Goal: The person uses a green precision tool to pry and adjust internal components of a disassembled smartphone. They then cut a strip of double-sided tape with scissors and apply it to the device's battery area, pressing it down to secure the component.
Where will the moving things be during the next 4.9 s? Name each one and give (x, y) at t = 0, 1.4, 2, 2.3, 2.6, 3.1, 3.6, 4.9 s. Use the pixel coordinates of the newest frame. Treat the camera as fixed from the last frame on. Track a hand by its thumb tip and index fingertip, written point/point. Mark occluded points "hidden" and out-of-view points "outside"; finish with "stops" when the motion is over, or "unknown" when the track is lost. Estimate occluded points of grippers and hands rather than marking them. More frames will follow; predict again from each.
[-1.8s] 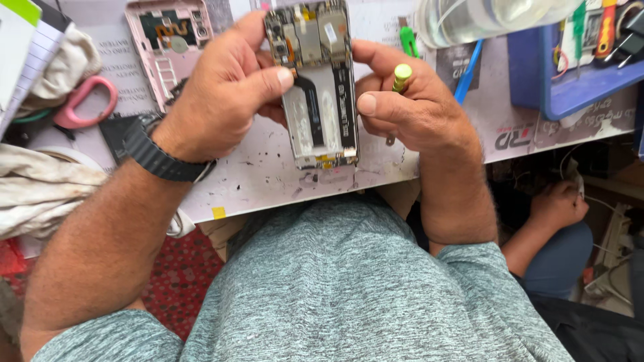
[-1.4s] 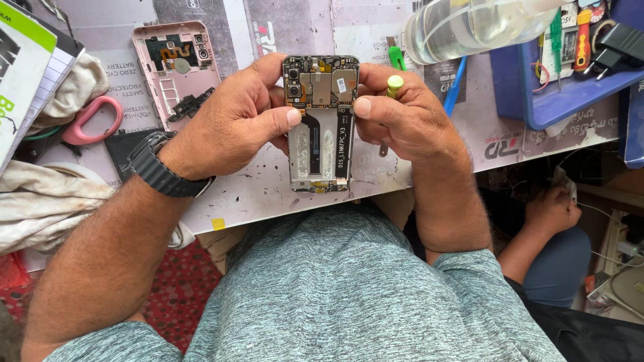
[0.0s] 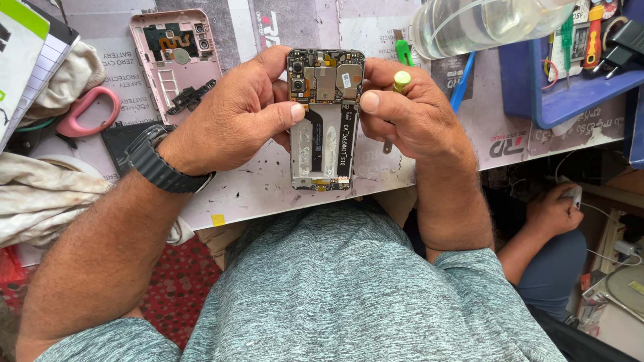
left hand: (299, 111)/(318, 67) (287, 112)/(321, 76) (299, 91)/(315, 95) (299, 98)/(313, 95) (282, 110)/(324, 87) (286, 111)/(330, 84) (287, 111)/(331, 81) (281, 128)/(333, 80)
right hand: (371, 98)/(338, 83) (360, 109)/(337, 80) (358, 112)/(335, 81) (357, 114)/(335, 85) (362, 106)/(337, 81) stops

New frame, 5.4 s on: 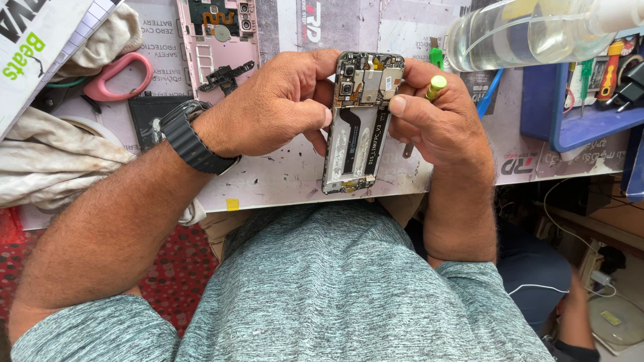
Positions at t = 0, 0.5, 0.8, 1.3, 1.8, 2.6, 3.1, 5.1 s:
disassembled smartphone: (360, 122) (361, 121) (362, 121) (360, 120) (347, 109) stops
green precision screwdriver: (434, 90) (434, 88) (435, 89) (436, 91) (464, 55) (426, 63) hidden hidden
left hand: (322, 117)/(375, 77) (325, 113)/(373, 71) (328, 115)/(374, 67) (341, 97)/(363, 82) (339, 84)/(352, 37) (350, 103)/(311, 88) (1, 210)/outside unknown
right hand: (399, 101)/(374, 73) (399, 99)/(374, 73) (400, 100)/(373, 73) (399, 101)/(374, 76) (444, 72)/(443, 72) (411, 85)/(433, 57) (365, 100)/(371, 81) unknown

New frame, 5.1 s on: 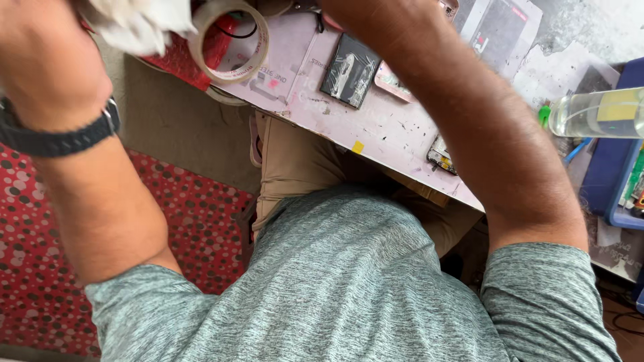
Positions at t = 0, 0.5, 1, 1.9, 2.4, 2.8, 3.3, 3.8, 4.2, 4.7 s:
roll of double-sided tape: (228, 40) (228, 40) (215, 31) (257, 51) (315, 102) (396, 92) (410, 112) (438, 123) (422, 109) (410, 135)

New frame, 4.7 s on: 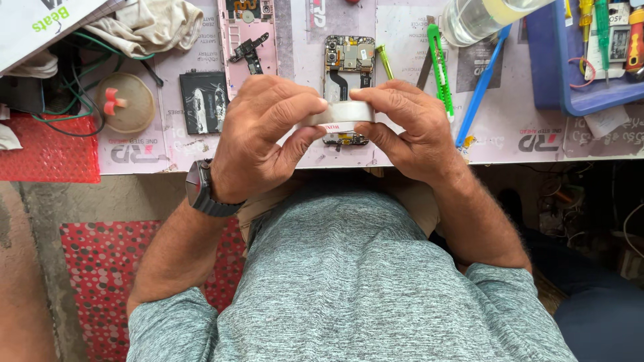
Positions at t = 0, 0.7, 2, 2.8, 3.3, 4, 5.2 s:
roll of double-sided tape: (337, 116) (339, 142) (344, 105) (353, 158) (355, 120) (355, 125) outside
left hand: (326, 131)/(319, 106) (324, 162)/(322, 143) (337, 137)/(330, 112) (336, 181)/(327, 160) (322, 137)/(316, 126) (312, 128)/(306, 132) outside
right hand: (352, 132)/(354, 92) (352, 158)/(349, 119) (326, 153)/(344, 130) (370, 150)/(369, 119) (347, 158)/(362, 139) (350, 162)/(362, 139) unknown

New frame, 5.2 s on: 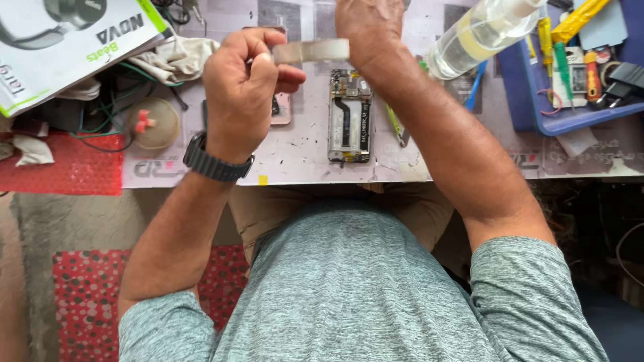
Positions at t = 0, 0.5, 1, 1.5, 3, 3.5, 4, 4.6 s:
roll of double-sided tape: (312, 51) (309, 48) (312, 24) (339, 46) hidden hidden (327, 79) (322, 84)
pink-handled scissors: hidden (342, 32) (336, 136) (333, 126) hidden hidden (366, 84) (332, 68)
left hand: (264, 54)/(274, 60) (265, 49)/(276, 53) (262, 41)/(270, 48) (294, 59)/(304, 63) (295, 153)/(294, 152) (288, 202)/(284, 199) (271, 114)/(268, 103) (293, 85)/(295, 89)

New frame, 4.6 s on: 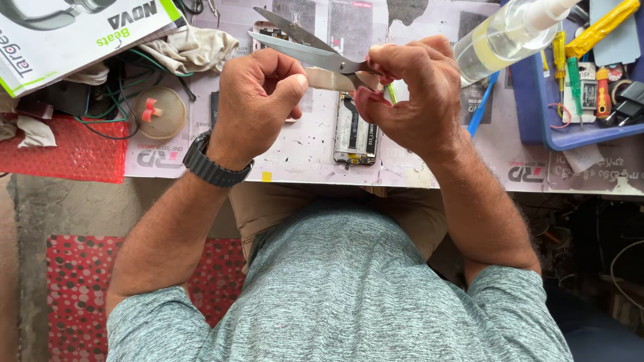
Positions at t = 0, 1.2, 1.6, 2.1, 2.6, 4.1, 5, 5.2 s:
roll of double-sided tape: (332, 79) (335, 72) (334, 63) (342, 16) (347, 24) (329, 57) (123, 112) (171, 112)
pink-handled scissors: (344, 63) (358, 51) (362, 38) (348, 151) (342, 125) (375, 134) (319, 61) (307, 46)
left hand: (300, 78)/(302, 83) (295, 72)/(295, 79) (291, 59)/(298, 69) (286, 27)/(295, 33) (299, 36)/(308, 44) (285, 68)/(291, 79) (132, 148)/(127, 149) (188, 137)/(185, 140)
right hand: (356, 85)/(378, 58) (354, 76)/(382, 46) (353, 68)/(385, 37) (349, 181)/(348, 161) (340, 150)/(344, 135) (359, 152)/(360, 126) unknown

